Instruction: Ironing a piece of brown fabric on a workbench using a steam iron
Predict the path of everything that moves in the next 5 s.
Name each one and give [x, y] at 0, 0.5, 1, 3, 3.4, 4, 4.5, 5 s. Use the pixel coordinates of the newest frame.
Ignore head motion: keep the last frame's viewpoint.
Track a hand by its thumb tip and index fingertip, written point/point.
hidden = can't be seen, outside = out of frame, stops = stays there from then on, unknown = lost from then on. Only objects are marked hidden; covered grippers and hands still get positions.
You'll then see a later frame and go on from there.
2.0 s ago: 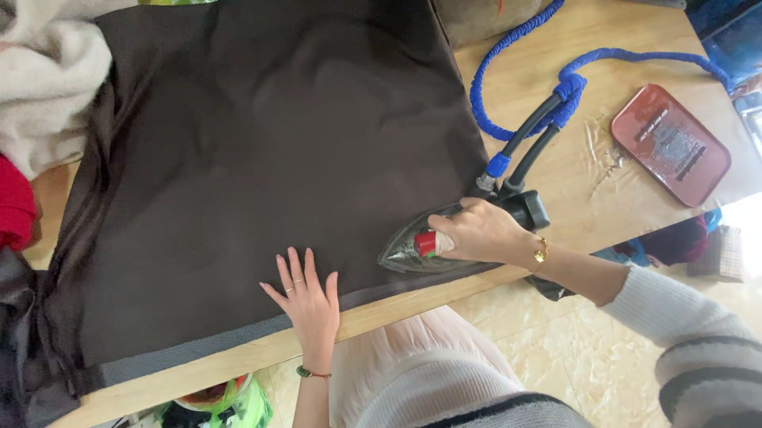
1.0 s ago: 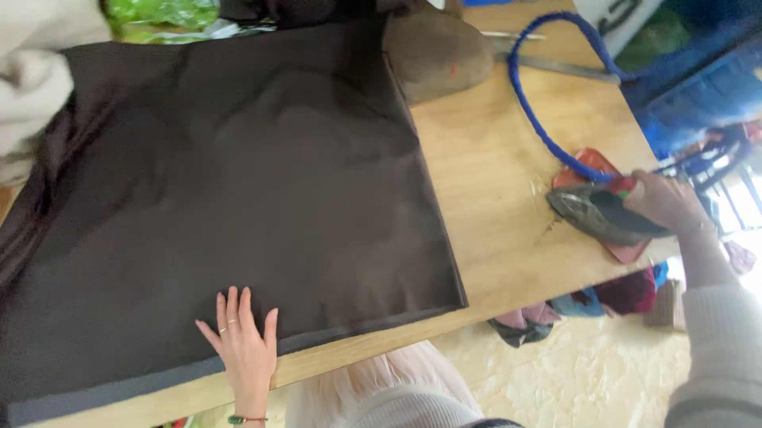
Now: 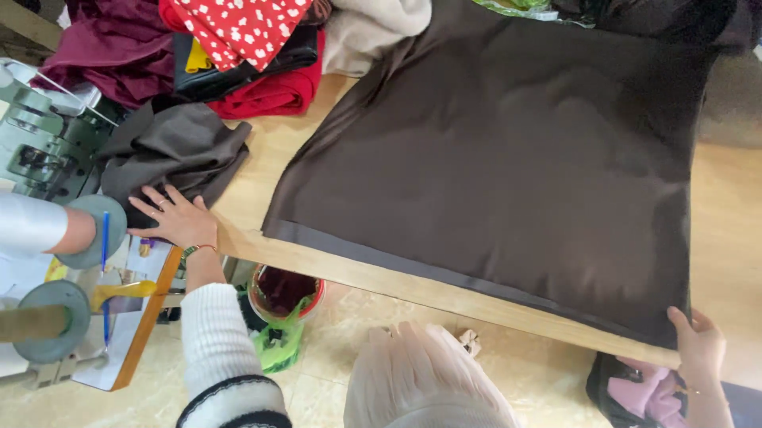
steam iron with red handle: outside outside outside [725, 317] [607, 259] [630, 163] [629, 245] [643, 181]
large brown fabric panel: [506, 178] [495, 163] [471, 223] [464, 200] stops
small crumpled dark fabric piece: [173, 155] [203, 168] stops
left hand: [197, 198]/[165, 186] [295, 186]/[283, 190] [259, 264]/[258, 259] [531, 288]/[530, 250] [508, 290]/[520, 258] [501, 289]/[516, 256] [521, 294]/[536, 256] [522, 292]/[537, 252]
right hand: [672, 308]/[686, 310] [671, 313]/[673, 321] [674, 386]/[678, 386] outside [591, 237]/[625, 218] [634, 113]/[656, 134] [626, 203]/[660, 222] [655, 126]/[679, 154]

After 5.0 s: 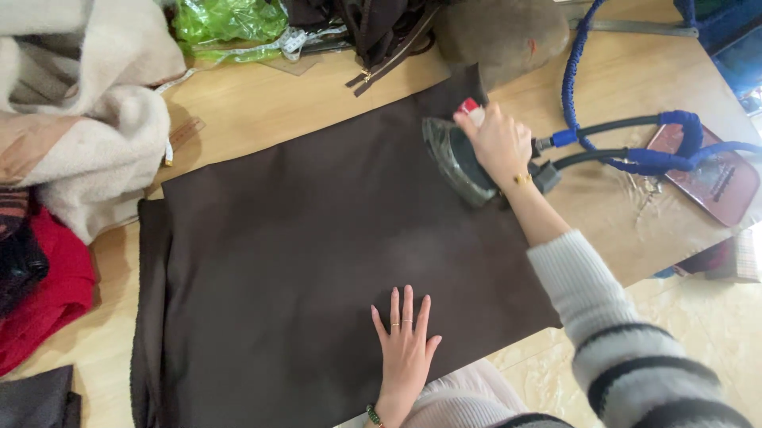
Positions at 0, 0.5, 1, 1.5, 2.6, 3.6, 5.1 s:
steam iron with red handle: [479, 158] [481, 172] [437, 234] [392, 166] [420, 189] [420, 192] [315, 168]
left hand: [439, 336]/[428, 296] [412, 322]/[391, 291] [415, 322]/[391, 289] [317, 300]/[296, 279] [265, 254]/[219, 233] [332, 278]/[301, 255] [390, 347]/[360, 318]
right hand: [455, 116]/[490, 127] [456, 136]/[488, 145] [402, 218]/[436, 210] [355, 142]/[391, 134] [386, 190]/[417, 165] [387, 196]/[410, 169] [270, 161]/[300, 138]

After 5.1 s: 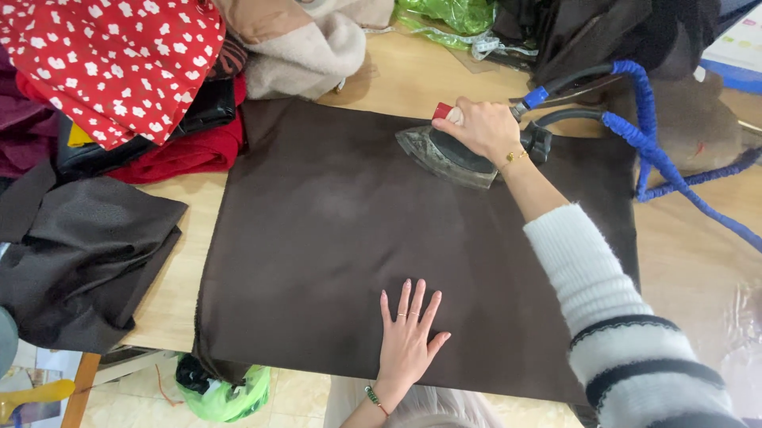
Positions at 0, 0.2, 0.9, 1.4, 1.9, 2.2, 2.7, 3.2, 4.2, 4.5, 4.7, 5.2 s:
steam iron with red handle: [464, 149] [466, 171] [456, 216] [444, 208] [419, 246] [410, 168] [421, 209] [436, 238] [430, 238] [433, 200] [443, 161] [473, 303]
left hand: [449, 332]/[439, 292] [449, 332]/[441, 295] [451, 339]/[454, 330] [450, 341]/[453, 336] [430, 347]/[433, 355] [431, 353]/[436, 359] [423, 345]/[439, 339] [434, 347]/[441, 339] [403, 329]/[393, 290] [399, 325]/[387, 286] [398, 323]/[386, 285] [372, 288]/[348, 258]
right hand: [434, 124]/[463, 118] [435, 156]/[464, 146] [418, 204]/[444, 201] [409, 189]/[439, 182] [381, 235]/[415, 228] [376, 145]/[409, 140] [387, 191]/[420, 183] [397, 307]/[414, 301] [405, 231]/[430, 198] [403, 184]/[433, 173] [412, 146]/[451, 142] [437, 302]/[470, 279]

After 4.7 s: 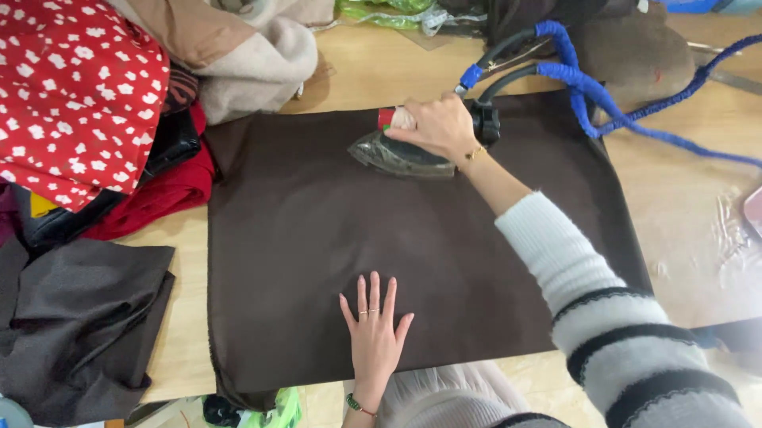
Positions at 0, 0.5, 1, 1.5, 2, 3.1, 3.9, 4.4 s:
steam iron with red handle: [419, 143] [480, 275] [503, 211] [498, 144] [569, 304] [598, 188] [564, 124] [503, 263]
left hand: [413, 312]/[392, 278] [379, 284]/[348, 260] [373, 280]/[348, 254] [374, 280]/[350, 255] [447, 269]/[423, 240] [458, 267]/[438, 239] [459, 262]/[437, 237] [373, 295]/[340, 282]
right hand: [385, 134]/[422, 122] [445, 282]/[472, 252] [472, 208]/[507, 196] [469, 134]/[504, 127] [533, 319]/[568, 295] [569, 189]/[601, 171] [535, 113]/[567, 103] [477, 275]/[488, 242]

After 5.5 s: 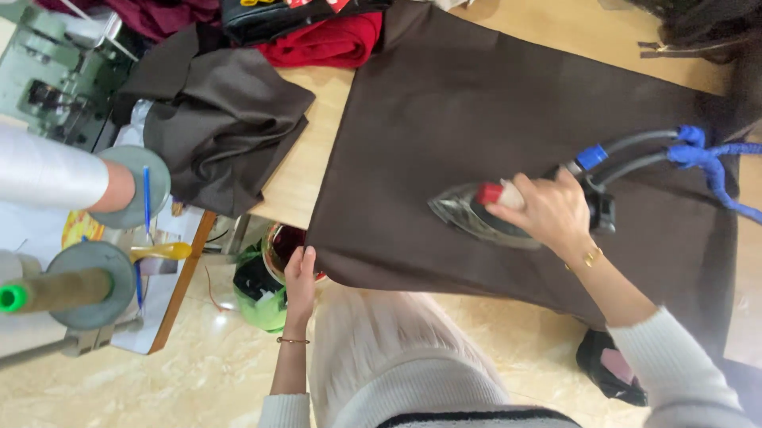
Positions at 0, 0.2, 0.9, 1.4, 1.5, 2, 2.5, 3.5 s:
steam iron with red handle: [514, 213] [522, 235] [382, 190] [393, 226] [393, 219] [391, 156] [397, 201] [407, 161]
large brown fabric panel: [518, 178] [515, 184] [526, 175] [520, 177] [519, 180] [514, 163] stops
left hand: [310, 253]/[318, 255] [305, 252]/[311, 251] [318, 250]/[323, 250] [322, 252]/[325, 252] [324, 253]/[324, 252] [311, 242]/[308, 239] [320, 239]/[325, 237] [313, 238]/[299, 243]
right hand: [487, 209]/[523, 196] [500, 238]/[522, 215] [346, 183]/[382, 174] [359, 227]/[394, 211] [360, 219]/[397, 207] [361, 143]/[401, 141] [365, 198]/[401, 189] [378, 143]/[409, 137]

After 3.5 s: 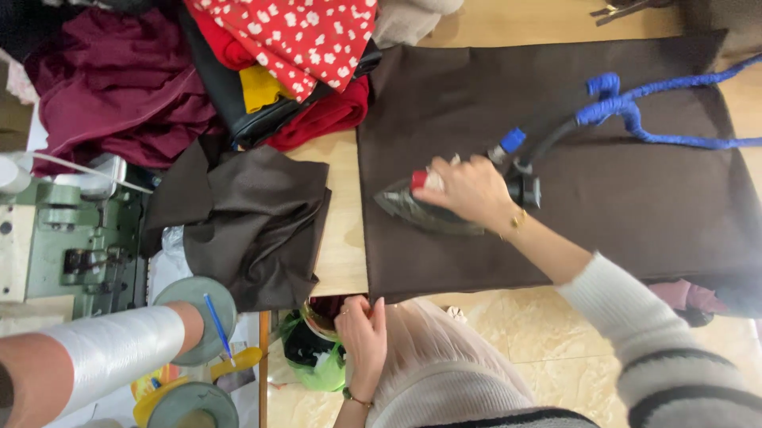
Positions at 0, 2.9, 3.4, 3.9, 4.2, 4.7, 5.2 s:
steam iron with red handle: [450, 200] [488, 168] [522, 197] [494, 126] [487, 107] [523, 203] [519, 156]
large brown fabric panel: [548, 166] [564, 156] stops
right hand: [416, 193]/[444, 177] [454, 160]/[479, 146] [488, 194]/[511, 179] [462, 121]/[479, 99] [453, 106]/[471, 83] [486, 210]/[510, 185] [481, 149]/[511, 138]

